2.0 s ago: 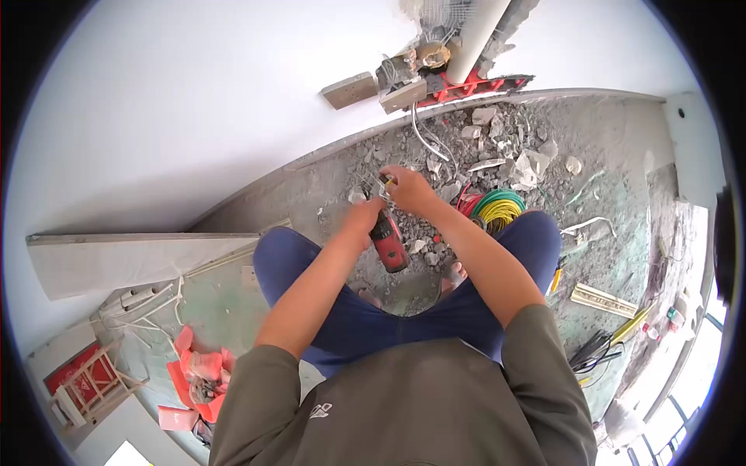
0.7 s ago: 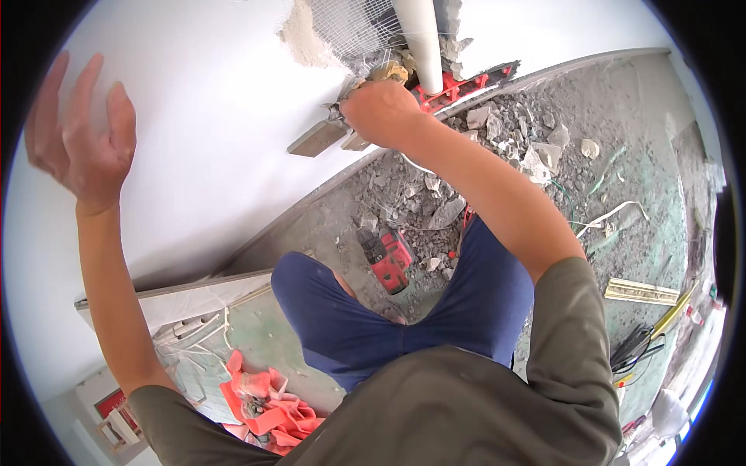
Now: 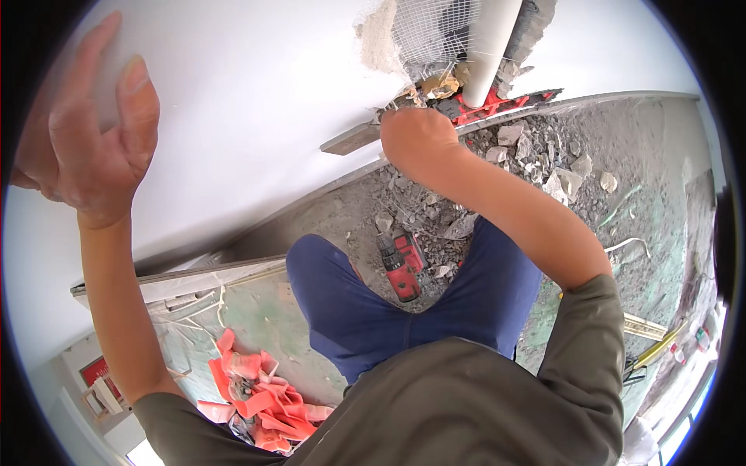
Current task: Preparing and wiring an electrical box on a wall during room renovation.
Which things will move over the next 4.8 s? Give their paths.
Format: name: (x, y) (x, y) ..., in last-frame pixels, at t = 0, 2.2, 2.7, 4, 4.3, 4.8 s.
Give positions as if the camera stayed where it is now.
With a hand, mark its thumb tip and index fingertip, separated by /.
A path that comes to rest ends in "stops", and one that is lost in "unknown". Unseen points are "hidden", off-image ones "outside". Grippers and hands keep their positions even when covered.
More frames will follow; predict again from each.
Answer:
red cordless drill: (399, 269) (399, 269) (395, 271) (361, 243) (362, 236) (357, 233)
right hand: (399, 143)/(402, 134) (448, 262)/(448, 258) (414, 269)/(410, 245) (402, 225)/(395, 201) (400, 221)/(393, 195) (398, 220)/(389, 197)

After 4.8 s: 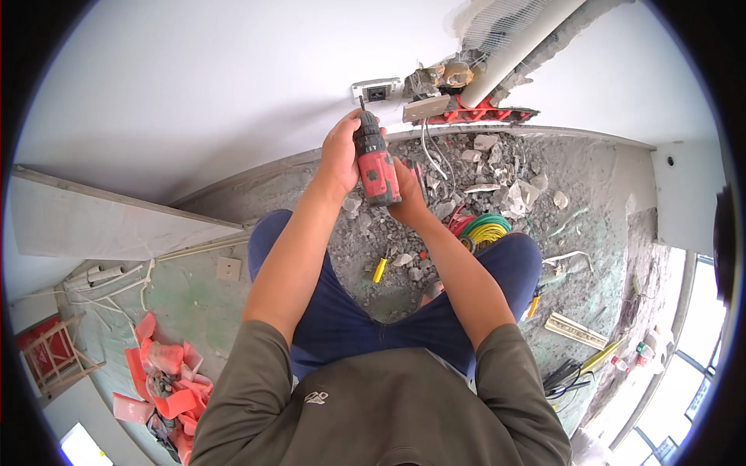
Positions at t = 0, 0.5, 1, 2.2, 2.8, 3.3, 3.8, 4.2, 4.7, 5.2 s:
red cordless drill: (375, 165) (379, 170) (388, 176) (405, 162) (411, 162) (410, 166) (412, 166) (401, 185) (388, 221) (351, 247)
left hand: (357, 120)/(369, 111) (357, 114)/(368, 107) (357, 107)/(366, 99) (360, 102)/(363, 100) (361, 103)/(364, 101) (363, 107)/(352, 103) (369, 108)/(356, 103) (371, 107)/(358, 103) stops
right hand: (380, 193)/(379, 166) (382, 195)/(384, 167) (387, 200)/(394, 168) (396, 187)/(402, 163) (398, 186)/(398, 162) (397, 191)/(398, 167) (397, 190)/(401, 166) (388, 209)/(397, 185) (381, 247)/(386, 216) (344, 266)/(352, 242)

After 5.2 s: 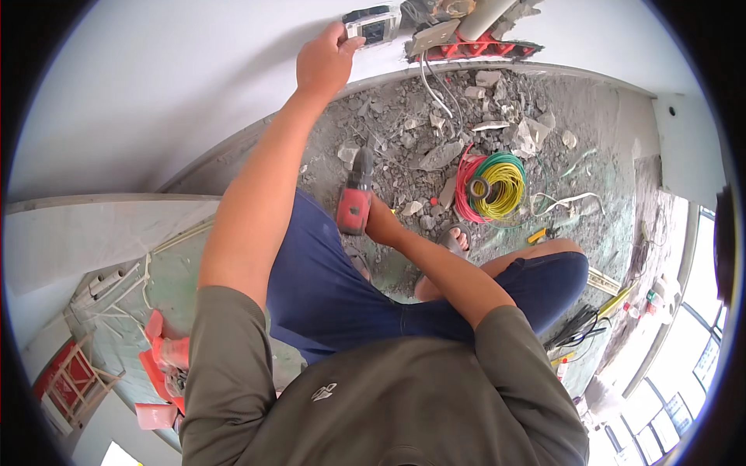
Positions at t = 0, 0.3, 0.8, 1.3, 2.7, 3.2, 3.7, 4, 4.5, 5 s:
red cordless drill: (356, 200) (353, 224) (347, 218) (347, 218) (347, 218) (347, 218) (347, 218) (347, 218) (347, 218) (371, 208)
white socket frame with black center: (372, 27) (369, 30) (371, 31) (373, 31) (361, 49) (369, 37) (354, 49) (357, 45) (362, 39) (367, 41)
left hand: (363, 40)/(345, 46) (360, 39)/(341, 46) (356, 40)/(346, 44) (353, 44)/(344, 46) (343, 50)/(334, 45) (361, 38)/(339, 44) (353, 46)/(339, 44) (352, 49)/(340, 48) (345, 50)/(338, 42) (291, 219)/(281, 217)
right hand: (348, 224)/(353, 196) (359, 235)/(353, 212) (402, 123)/(403, 118) (381, 52)/(397, 24) (378, 55)/(381, 57) (385, 56)/(377, 61) (383, 46)/(340, 26) (381, 56)/(343, 34) (410, 80)/(373, 60) (516, 93)/(521, 77)

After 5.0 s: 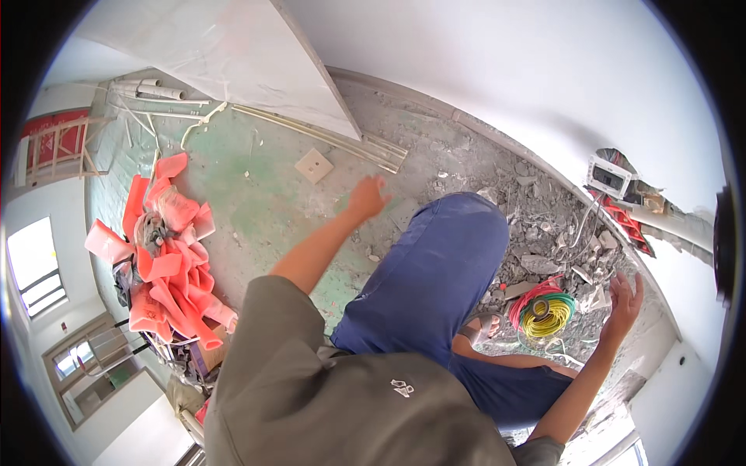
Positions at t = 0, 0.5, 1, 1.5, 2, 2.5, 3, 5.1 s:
red cordless drill: (490, 269) (509, 277) (488, 271) (464, 192) (475, 176) (489, 160) stops
beige socket cover plate: hidden hidden hidden hidden (477, 125) (577, 202) (590, 181) (570, 153)
left hand: (392, 195)/(383, 185) (403, 208)/(400, 195) (376, 213)/(372, 205) (329, 172)/(323, 172) (458, 125)/(446, 120) (552, 221)/(556, 204) (600, 182)/(572, 164) (592, 168)/(563, 137)
right hand: (624, 282)/(633, 272) (504, 263)/(506, 268) (480, 255)/(480, 255) (456, 170)/(466, 181) (486, 164)/(494, 163) (574, 215)/(571, 203) (603, 205)/(609, 192) (592, 200)/(610, 183)

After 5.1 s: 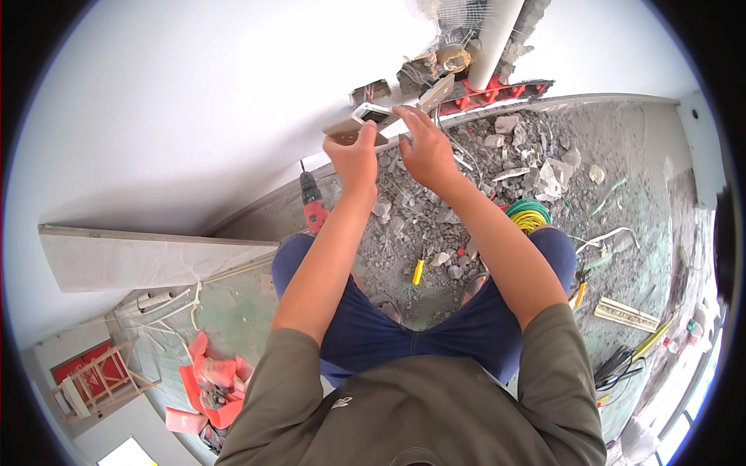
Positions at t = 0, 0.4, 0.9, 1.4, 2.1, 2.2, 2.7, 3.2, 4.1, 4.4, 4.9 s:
beige socket cover plate: (353, 133) (339, 125) (346, 127) (372, 134) (370, 122) (371, 121) (368, 120) (367, 121) (377, 130) (376, 130) (360, 129)
left hand: (371, 122)/(344, 128) (348, 119)/(327, 115) (345, 123)/(333, 121) (374, 126)/(370, 125) (380, 116)/(369, 116) (381, 115)/(368, 116) (379, 111)/(366, 114) (360, 124)/(332, 106) (368, 109)/(362, 118) (366, 122)/(368, 121) (376, 120)/(363, 119)
right hand: (404, 136)/(399, 108) (400, 115)/(395, 78) (403, 130)/(385, 104) (417, 118)/(399, 98) (408, 129)/(396, 109) (407, 130)/(396, 109) (401, 130)/(394, 111) (387, 124)/(393, 119) (391, 134)/(385, 127) (398, 149)/(396, 129) (421, 156)/(421, 147)

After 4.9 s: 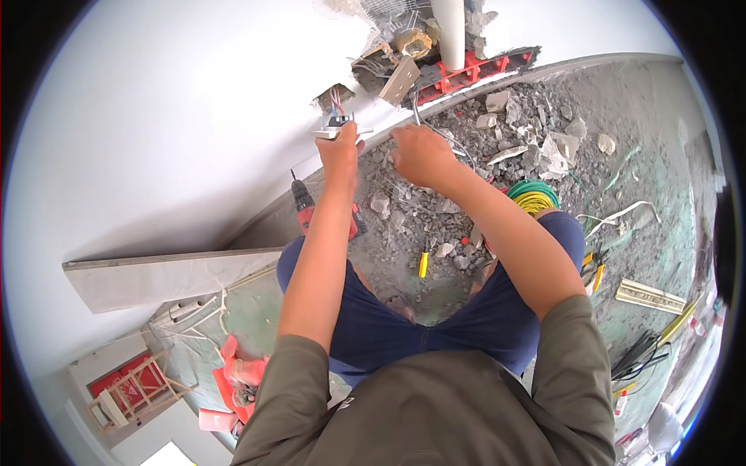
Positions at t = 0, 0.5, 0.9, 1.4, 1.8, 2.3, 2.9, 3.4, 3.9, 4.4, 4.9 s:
red cordless drill: (305, 210) (305, 210) (286, 228) (272, 236) (225, 287) (174, 288) (252, 206) (227, 224) (244, 218) (269, 199) (246, 210)
beige socket cover plate: (338, 133) (345, 122) (358, 125) (368, 119) (368, 115) (351, 127) (351, 132) stops
white socket frame with black center: (338, 125) (340, 117) (345, 124) (350, 120) (351, 113) (344, 122) stops
left hand: (351, 122)/(341, 121) (313, 111)/(351, 109) (352, 111)/(372, 112) (345, 110)/(361, 114) (334, 102)/(364, 105) (325, 115)/(354, 103) stops
right hand: (399, 151)/(400, 141) (423, 174)/(421, 159) (350, 243)/(345, 218) (359, 239)/(362, 221) (426, 229)/(431, 213) (397, 186)/(393, 171) (400, 180)/(394, 167) (394, 181)/(391, 168) (397, 179)/(393, 167) (390, 179)/(387, 167) (400, 178)/(396, 166)

